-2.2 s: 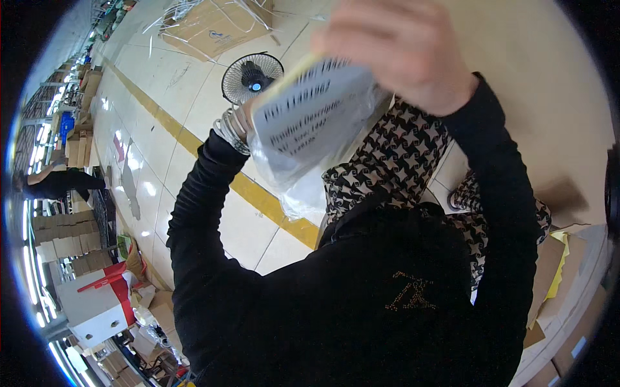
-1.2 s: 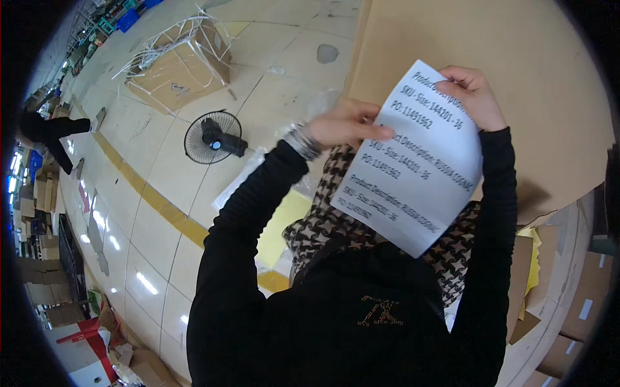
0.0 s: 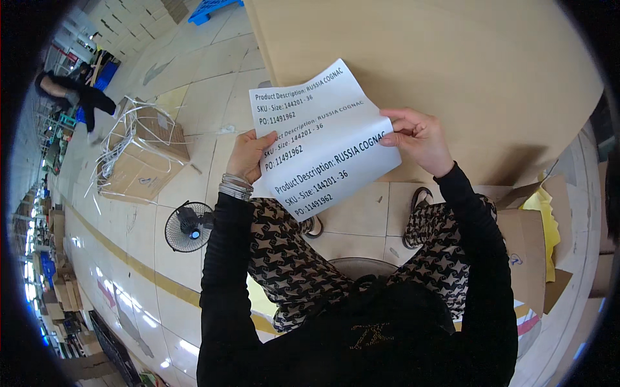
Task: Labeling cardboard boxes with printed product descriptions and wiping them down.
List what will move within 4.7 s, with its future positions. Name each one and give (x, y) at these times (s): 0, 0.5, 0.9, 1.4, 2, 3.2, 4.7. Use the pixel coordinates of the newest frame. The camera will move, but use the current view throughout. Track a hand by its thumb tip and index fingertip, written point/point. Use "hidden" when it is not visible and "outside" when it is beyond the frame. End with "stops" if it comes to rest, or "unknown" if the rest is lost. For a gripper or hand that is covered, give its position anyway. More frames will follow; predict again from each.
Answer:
printed label sheet with yellow backing: (322, 138) (310, 143) (309, 145) (288, 137) (267, 159) (251, 162) (251, 162)
stack of printed label sheets: (320, 141) (309, 146) (311, 147) (295, 132) (270, 162) (251, 164) (251, 164)
white product description label: (334, 176) (326, 177) (328, 183) (314, 179) (425, 88) (337, 65) (335, 53)
left hand: (274, 132)/(281, 131) (268, 137)/(274, 135) (266, 137)/(271, 134) (245, 133)/(249, 128) (241, 169)/(243, 169) (292, 65)/(274, 52) (292, 56)/(264, 46)
right hand: (385, 140)/(381, 114) (379, 136)/(379, 125) (380, 140)/(377, 128) (383, 152)/(378, 154) (474, 100)/(472, 94) (388, 56)/(393, 50) (387, 45)/(406, 20)

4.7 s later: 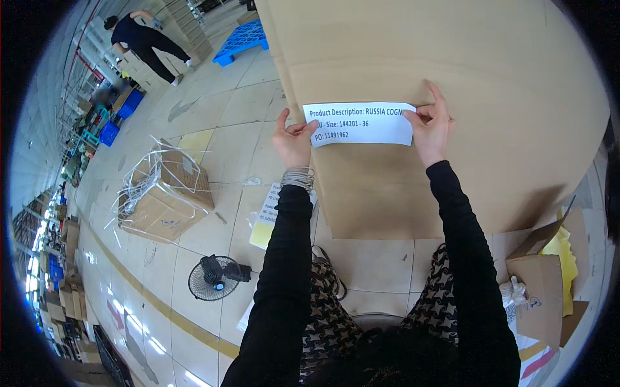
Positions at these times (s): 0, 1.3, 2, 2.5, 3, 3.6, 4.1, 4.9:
tied white cloth bundle: (512, 295) (512, 295) (511, 292) (508, 290) (538, 217) (325, 248) (275, 303) (317, 250)
left hand: (317, 125)/(289, 111) (299, 117)/(276, 105) (286, 133)/(283, 135) (292, 148)/(291, 147) (376, 161)/(384, 153) (324, 202)/(349, 146) (308, 246)/(363, 177) (347, 188)/(373, 182)
right hand: (409, 113)/(427, 85) (413, 115)/(423, 93) (503, 300)/(510, 301) (506, 284)/(511, 284) (525, 239)/(530, 237) (393, 235)/(404, 170) (381, 230)/(377, 210) (371, 217)/(372, 192)

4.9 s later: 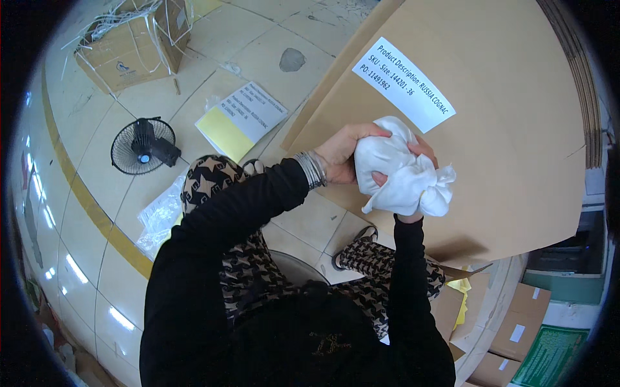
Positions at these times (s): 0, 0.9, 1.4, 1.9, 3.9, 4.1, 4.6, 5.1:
tied white cloth bundle: (397, 169) (404, 19) (398, 35) (493, 108) (464, 118) (441, 142) (437, 147) (459, 156)
left hand: (387, 129)/(400, 139) (353, 82)/(347, 77) (349, 88)/(349, 84) (349, 86)/(346, 82) (384, 89)/(356, 79) (393, 102)/(360, 75) (436, 177)/(426, 133) (428, 187)/(424, 140)
right hand: (391, 168)/(409, 148) (385, 74)/(385, 58) (372, 91)/(374, 77) (444, 127)/(468, 122) (428, 141)/(433, 128) (448, 168)/(434, 146) (446, 179)/(429, 157) (444, 178)/(431, 160)

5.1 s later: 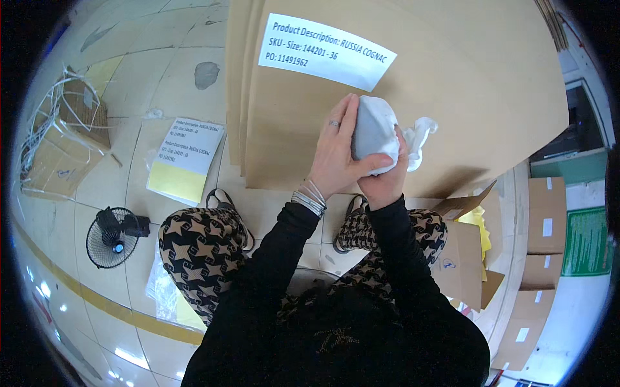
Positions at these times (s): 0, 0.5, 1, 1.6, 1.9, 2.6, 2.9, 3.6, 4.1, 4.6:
white product description label: (326, 52) (326, 52) (325, 50) (363, 57) (359, 55) (353, 51) (346, 44) (318, 43) (317, 53) (317, 53)
tied white cloth bundle: (380, 134) (410, 125) (366, 86) (404, 122) (404, 124) (400, 102) (383, 92) (316, 80) (318, 47) (411, 146)
large flattened cardboard box: (407, 73) (407, 73) (332, 37) (369, 86) (377, 89) (383, 74) (380, 67) (377, 46) (404, 103) (404, 103)
left hand: (384, 152)/(355, 100) (380, 153)/(367, 115) (275, 90)/(263, 87) (265, 95)/(262, 104) (262, 96)/(261, 106) (260, 91)/(259, 104) (259, 85)/(261, 98) (256, 80)/(261, 97) (258, 83)/(263, 100) (252, 79)/(260, 90)
right hand: (400, 131)/(377, 116) (419, 124)/(405, 110) (372, 94)/(402, 70) (413, 127)/(423, 86) (416, 134)/(423, 85) (410, 109)/(414, 57) (390, 96)/(392, 47) (323, 80)/(322, 40) (327, 44)/(319, 29) (407, 146)/(425, 136)

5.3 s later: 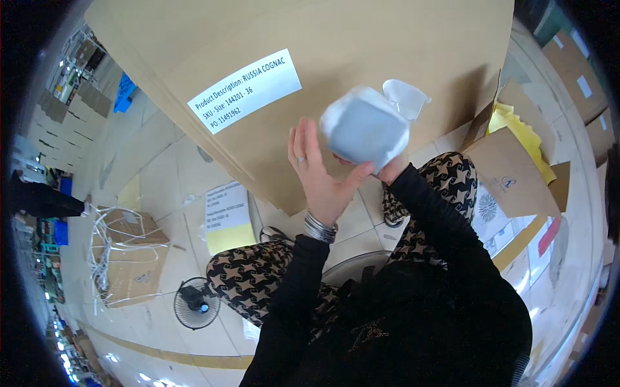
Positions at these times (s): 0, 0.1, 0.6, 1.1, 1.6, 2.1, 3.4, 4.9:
tied white cloth bundle: (370, 124) (361, 129) (356, 138) (352, 140) (351, 159) (342, 160) (354, 225) (354, 223)
large flattened cardboard box: (325, 68) (325, 68) (325, 68) (325, 68) (325, 68) (325, 68) (325, 68) (394, 79)
left hand: (365, 163)/(313, 126) (368, 162)/(320, 126) (351, 161)/(324, 133) (335, 158)/(308, 133) (362, 183)/(334, 139) (321, 161)/(297, 139) (204, 222)/(197, 229) (230, 234)/(210, 233)
right hand: (395, 113)/(362, 106) (381, 113)/(350, 114) (373, 122)/(356, 124) (368, 131)/(351, 123) (357, 137)/(339, 141) (348, 152)/(341, 148) (361, 211)/(349, 202) (369, 115)/(360, 106)

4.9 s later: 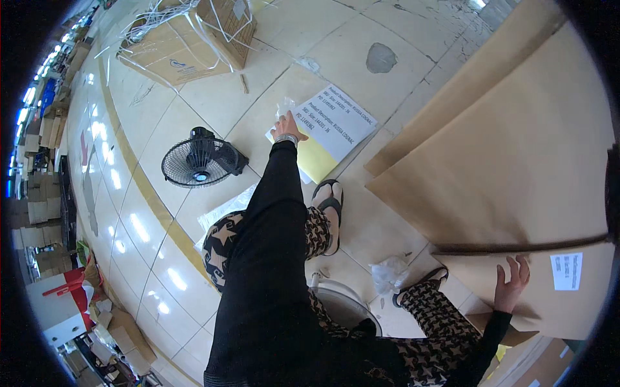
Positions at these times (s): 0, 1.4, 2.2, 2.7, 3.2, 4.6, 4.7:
printed label sheet with yellow backing: (325, 131) (485, 224) (451, 252) (457, 249) (455, 263) (433, 296) (423, 292)
large flattened cardboard box: (538, 290) (550, 373) stops
left hand: (304, 139)/(290, 114) (420, 274)/(453, 242) (442, 198)/(409, 105) (439, 220)/(452, 194) (422, 224)/(431, 204) (434, 254)/(433, 236) (435, 256)/(431, 245)
right hand: (504, 268)/(511, 258) (513, 292)/(522, 268) (500, 286)/(517, 258) (500, 280)/(522, 243) (486, 293)/(518, 263) (464, 308)/(471, 300) (459, 310)/(467, 302)

